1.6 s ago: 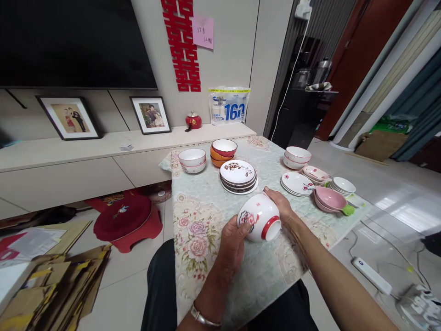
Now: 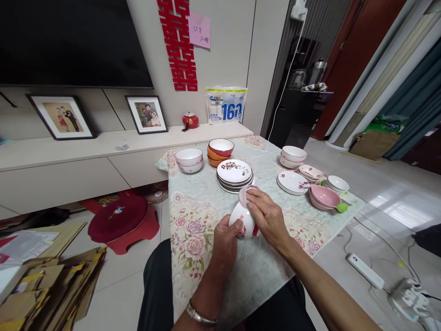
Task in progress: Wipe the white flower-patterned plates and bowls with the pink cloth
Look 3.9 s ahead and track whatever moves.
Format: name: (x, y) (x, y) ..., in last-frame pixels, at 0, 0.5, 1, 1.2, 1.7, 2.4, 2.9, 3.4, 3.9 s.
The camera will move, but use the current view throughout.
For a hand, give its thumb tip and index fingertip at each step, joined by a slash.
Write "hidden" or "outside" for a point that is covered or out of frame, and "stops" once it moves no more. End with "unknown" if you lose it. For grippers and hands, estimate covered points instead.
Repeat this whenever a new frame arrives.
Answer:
white bowl with red flowers and red foot: (243, 220) (247, 217) (253, 217) (253, 220) (246, 225) (246, 217) (246, 222) (253, 218) (246, 224)
pale pink cloth: (245, 195) (247, 191) (243, 200) (241, 204) (236, 216) (258, 193) (244, 196) (245, 198) (245, 201)
right hand: (250, 203)/(241, 197) (250, 192)/(247, 193) (257, 188)/(259, 201) (256, 189)/(264, 202) (242, 218)/(233, 213) (261, 197)/(254, 199) (249, 198)/(242, 196) (260, 189)/(263, 202) (251, 204)/(243, 198)

